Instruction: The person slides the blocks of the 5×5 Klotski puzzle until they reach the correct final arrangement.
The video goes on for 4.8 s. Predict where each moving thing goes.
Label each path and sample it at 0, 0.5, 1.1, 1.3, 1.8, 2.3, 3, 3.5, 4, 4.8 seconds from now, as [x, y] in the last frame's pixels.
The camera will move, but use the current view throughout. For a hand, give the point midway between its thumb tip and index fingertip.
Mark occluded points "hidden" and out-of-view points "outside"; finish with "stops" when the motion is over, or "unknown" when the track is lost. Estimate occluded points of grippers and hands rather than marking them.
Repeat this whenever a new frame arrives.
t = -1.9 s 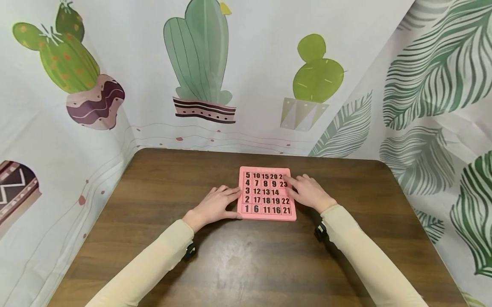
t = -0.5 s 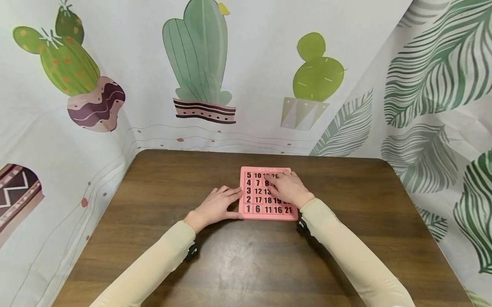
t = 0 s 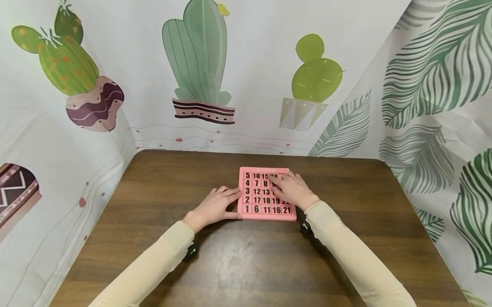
right hand: [270, 182] [266, 181] [274, 183] [270, 182] [251, 181] [257, 181] [254, 191] [251, 200] [251, 191] [251, 215]

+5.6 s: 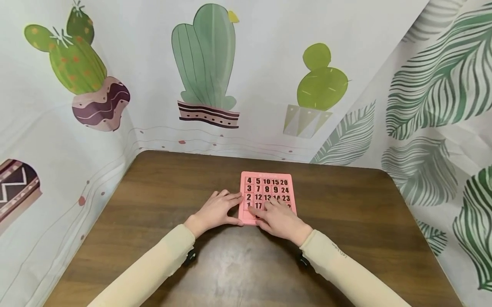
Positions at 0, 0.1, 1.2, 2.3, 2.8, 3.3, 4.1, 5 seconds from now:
right hand: [253, 217] [254, 216] [276, 225] [272, 226] [266, 224] [293, 223] [286, 208] [291, 215]

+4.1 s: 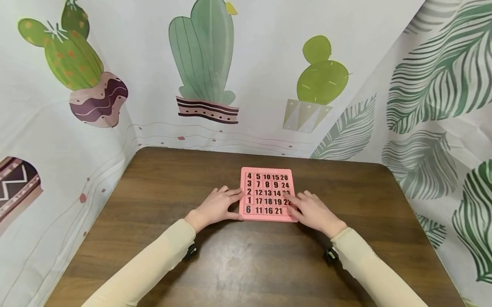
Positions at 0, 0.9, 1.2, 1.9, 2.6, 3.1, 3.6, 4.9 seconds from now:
right hand: [286, 204] [291, 210] [288, 193] [287, 184] [287, 191] [268, 183] [274, 184] [251, 185]

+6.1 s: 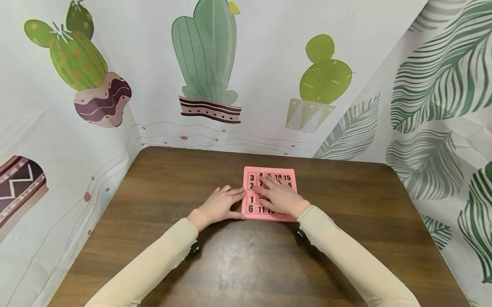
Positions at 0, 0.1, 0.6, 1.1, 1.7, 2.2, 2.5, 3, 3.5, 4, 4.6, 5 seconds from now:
pink number 11 tile: [261, 210] [261, 210] [261, 210] [261, 210] [261, 210] [261, 210] [261, 210] [258, 209] [251, 209] stops
pink number 16 tile: [271, 211] [271, 211] [271, 211] [271, 211] [271, 211] [271, 211] [271, 211] [267, 210] [261, 210] stops
right hand: [256, 195] [256, 193] [256, 200] [258, 220] [257, 213] [262, 209] [276, 216] [273, 220] [269, 219] [296, 219] [287, 209] [292, 202]

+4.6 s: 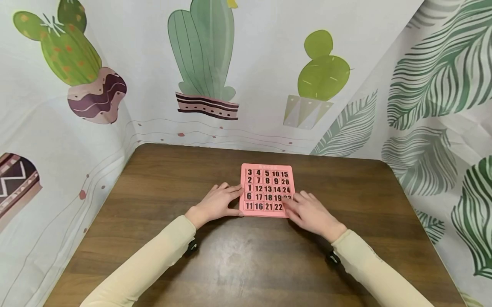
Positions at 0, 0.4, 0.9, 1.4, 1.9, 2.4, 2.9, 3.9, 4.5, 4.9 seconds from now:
right hand: [285, 206] [289, 199] [291, 206] [287, 182] [286, 188] [275, 179] [274, 180] [251, 179] [261, 180] [252, 193]

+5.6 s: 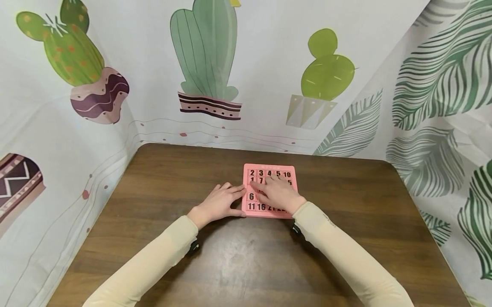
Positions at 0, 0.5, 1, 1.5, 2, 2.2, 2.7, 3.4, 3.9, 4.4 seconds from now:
pink number 22 tile: [281, 208] [281, 208] [281, 208] [281, 208] [281, 208] [281, 208] [280, 208] [271, 207] stops
pink number 23 tile: hidden hidden hidden hidden hidden [291, 208] [291, 208] [281, 208] stops
right hand: [254, 190] [255, 205] [256, 216] [256, 208] [283, 210] [295, 214] [295, 218] [286, 218] [289, 198] [292, 188]

